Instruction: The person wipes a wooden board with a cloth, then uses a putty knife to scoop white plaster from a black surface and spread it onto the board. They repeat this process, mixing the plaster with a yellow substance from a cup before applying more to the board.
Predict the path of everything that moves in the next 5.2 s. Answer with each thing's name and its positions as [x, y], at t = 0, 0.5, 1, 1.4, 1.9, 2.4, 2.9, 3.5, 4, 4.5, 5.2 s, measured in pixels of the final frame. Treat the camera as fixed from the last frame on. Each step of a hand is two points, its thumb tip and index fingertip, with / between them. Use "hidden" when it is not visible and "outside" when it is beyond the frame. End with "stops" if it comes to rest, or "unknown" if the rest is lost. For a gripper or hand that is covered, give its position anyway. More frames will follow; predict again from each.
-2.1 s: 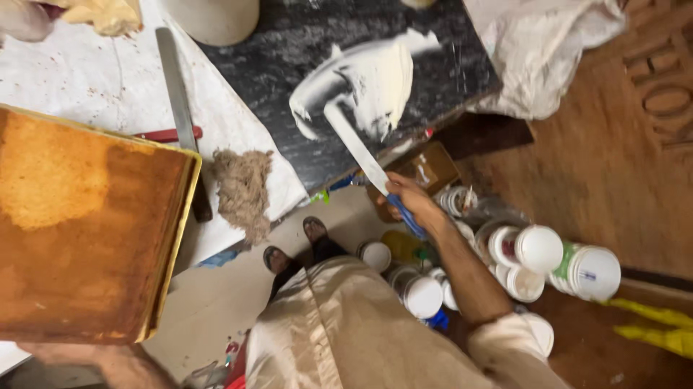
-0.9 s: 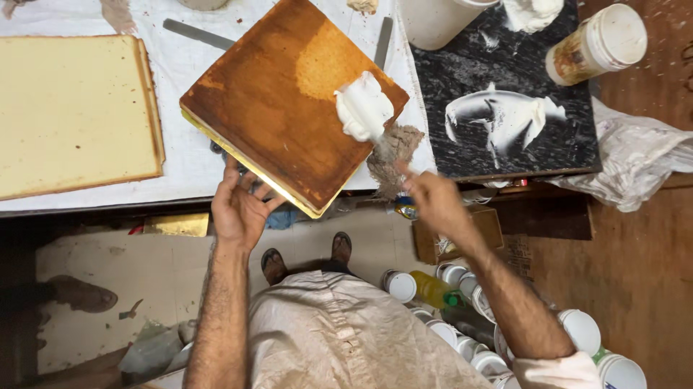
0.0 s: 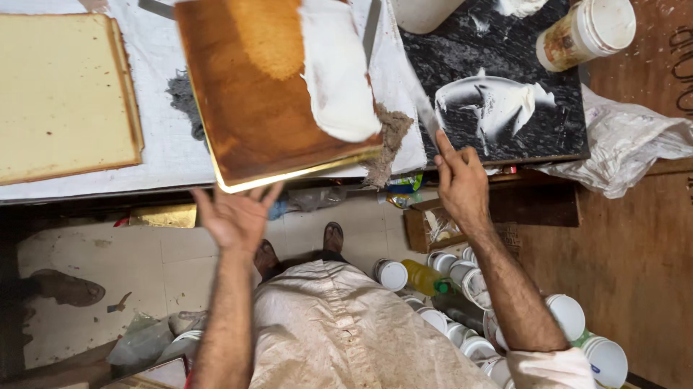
blue-handled palette knife: [430, 121] [405, 122] [400, 75] [336, 193] [377, 85] [323, 173] [525, 120] [378, 115] [321, 153] [315, 169] [349, 174]
square cake on a gold board: [281, 84] [271, 95] [270, 94] [270, 88] [265, 92] [289, 83] [292, 78] [260, 82] [256, 85] stops
left hand: [196, 187]/[225, 160] [195, 158]/[215, 135] [200, 163]/[217, 138] [242, 190]/[247, 162] [170, 159]/[205, 137] [204, 148]/[236, 123] [235, 146]/[223, 123] [176, 152]/[198, 130] [176, 154]/[197, 134] [198, 172]/[213, 151] [151, 156]/[195, 132]
right hand: [436, 163]/[433, 139] [411, 165]/[407, 148] [409, 119]/[403, 94] [380, 218]/[364, 199] [390, 131]/[383, 108] [365, 202]/[355, 179] [521, 143]/[523, 133] [412, 145]/[405, 122] [360, 183]/[349, 161] [362, 198]/[346, 175] [381, 206]/[373, 193]

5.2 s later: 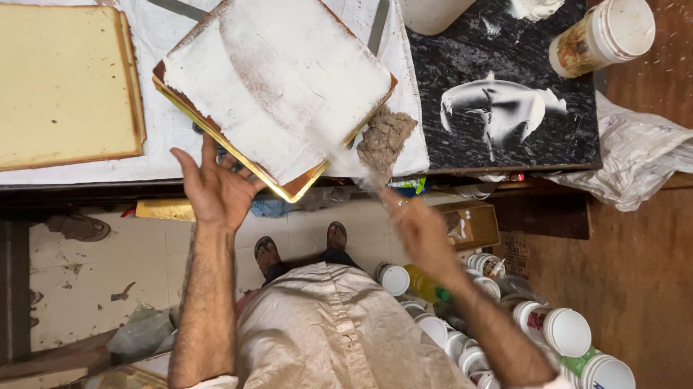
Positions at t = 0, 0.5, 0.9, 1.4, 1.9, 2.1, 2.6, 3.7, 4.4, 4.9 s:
blue-handled palette knife: [363, 176] [320, 167] [400, 118] [401, 79] [410, 141] [398, 96] [398, 88] [418, 141] [410, 102] [481, 145]
square cake on a gold board: [275, 86] [274, 81] [273, 84] [276, 91] [280, 78] [273, 83] [273, 86] [291, 80] [281, 93] [287, 67]
left hand: [170, 152]/[211, 128] [208, 169]/[226, 146] [166, 174]/[211, 140] [185, 154]/[218, 130] [205, 195]/[243, 165] [159, 178]/[209, 139] [177, 155]/[214, 125] [200, 188]/[246, 152] [182, 153]/[217, 127] [211, 163]/[222, 131]
right hand: [394, 209]/[386, 195] [359, 196]/[346, 174] [413, 156]/[412, 138] [413, 125]/[410, 115] [416, 165]/[403, 142] [411, 130]/[409, 110] [392, 135]/[394, 113] [425, 167]/[420, 147] [423, 155]/[420, 136] [478, 188]/[478, 167]

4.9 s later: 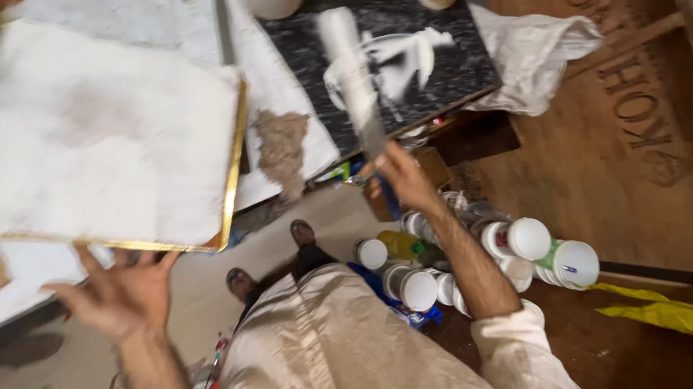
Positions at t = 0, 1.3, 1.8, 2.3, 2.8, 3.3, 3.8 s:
blue-handled palette knife: [368, 124] [399, 128] [420, 94] [160, 75] [125, 190] [112, 162] [173, 78]
square cake on a gold board: [108, 138] [131, 133] [109, 122] [100, 160] [96, 141] [95, 150] [85, 153]
left hand: [46, 288]/[73, 231] [97, 233]/[100, 203] [57, 252]/[91, 215] [15, 284]/[57, 232] outside/[50, 223] outside/[45, 224] outside/[39, 226]
right hand: [382, 167]/[376, 145] [418, 141]/[411, 128] [419, 123]/[415, 121] [214, 101]/[189, 77] [194, 192]/[135, 182] [174, 168]/[133, 153] [218, 115]/[202, 96]

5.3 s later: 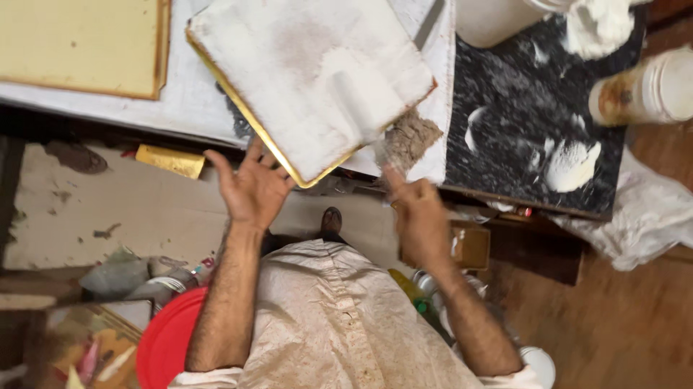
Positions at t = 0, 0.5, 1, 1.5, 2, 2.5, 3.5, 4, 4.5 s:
blue-handled palette knife: [375, 143] [317, 91] [378, 96] [391, 134] [460, 140] [320, 120] [491, 206] [380, 199] [583, 246]
square cake on a gold board: [312, 69] [314, 60] [332, 57] [330, 70] [328, 74] [334, 70] [309, 93] [327, 76] [298, 99]
left hand: [203, 155]/[265, 133] [217, 157]/[272, 127] [218, 165]/[273, 143] [199, 174]/[254, 134] [210, 166]/[270, 137] [174, 171]/[240, 119] [215, 165]/[276, 148] [246, 171]/[297, 151] [331, 212]/[331, 202]
right hand: [395, 201]/[387, 173] [394, 104]/[338, 97] [434, 93]/[376, 101] [436, 121]/[375, 141] [514, 127]/[447, 138] [361, 116]/[306, 113] [475, 241]/[490, 218] [414, 252]/[402, 218] [565, 257]/[580, 248]

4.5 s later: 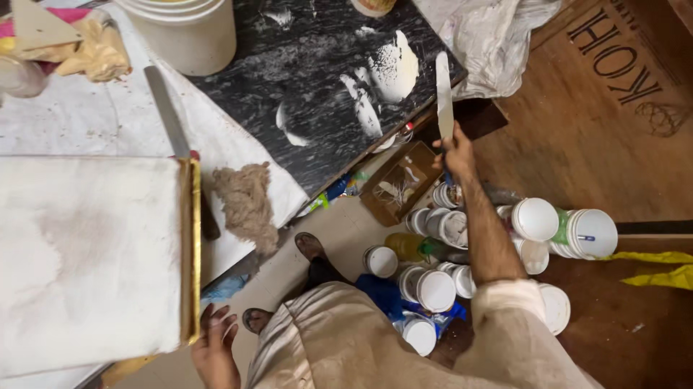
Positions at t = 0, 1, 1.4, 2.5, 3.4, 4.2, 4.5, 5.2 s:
blue-handled palette knife: [445, 117] [359, 99] [391, 98] [414, 66] [406, 5] [371, 150] [342, 138] [396, 60]
square cake on a gold board: [81, 265] [102, 256] stops
small plastic tub of yellow liquid: [374, 5] [374, 5] [374, 5] outside [252, 224] [253, 208] [256, 204] [261, 208]
crumpled brown rag: [246, 203] [238, 187] [201, 202] stops
left hand: [212, 313]/[213, 297] [244, 181]/[232, 173] [319, 140]/[303, 125] outside [258, 247]/[225, 230] [257, 228]/[231, 218] stops
right hand: [441, 138]/[446, 119] [384, 120]/[386, 103] [398, 153]/[402, 123] [427, 86]/[429, 68] [414, 36]/[409, 18] [399, 164]/[394, 157] [380, 166]/[377, 170] [393, 86]/[393, 75]

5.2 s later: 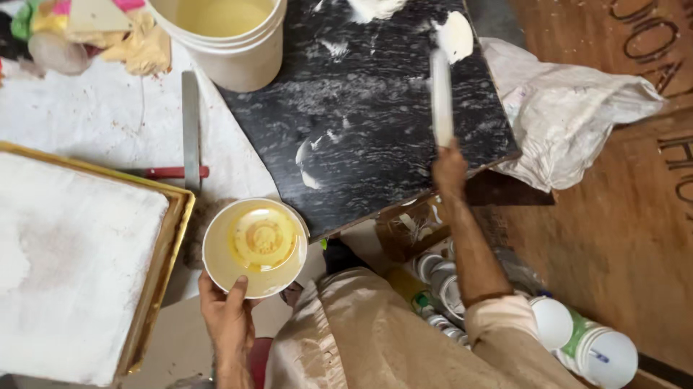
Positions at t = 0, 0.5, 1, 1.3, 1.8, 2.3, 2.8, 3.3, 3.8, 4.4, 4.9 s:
blue-handled palette knife: [443, 121] [350, 216] [443, 108] outside [402, 46] [428, 154] [456, 54] [370, 35] [426, 165] [433, 207] [404, 179]
small plastic tub of yellow liquid: [256, 247] [259, 240] [256, 236] [268, 225] [274, 214] [279, 207] [283, 207] [278, 203] [298, 205] [291, 186] [317, 144]
left hand: [241, 279]/[219, 261] [246, 270]/[225, 254] [245, 275]/[220, 253] [257, 266]/[232, 246] [265, 251]/[239, 235] [250, 233]/[238, 221] [245, 225]/[232, 207] [239, 222]/[232, 211] [269, 235]/[254, 215] [305, 215]/[274, 207] [331, 183]/[300, 179]
right hand: [431, 148]/[435, 135] [395, 228]/[387, 212] [461, 128]/[458, 114] [497, 15]/[467, 8] [416, 57]/[409, 35] [427, 185]/[427, 159] [483, 103]/[475, 69] [385, 50]/[374, 28] [451, 189]/[441, 172] [462, 216]/[446, 192] [430, 189]/[421, 175]

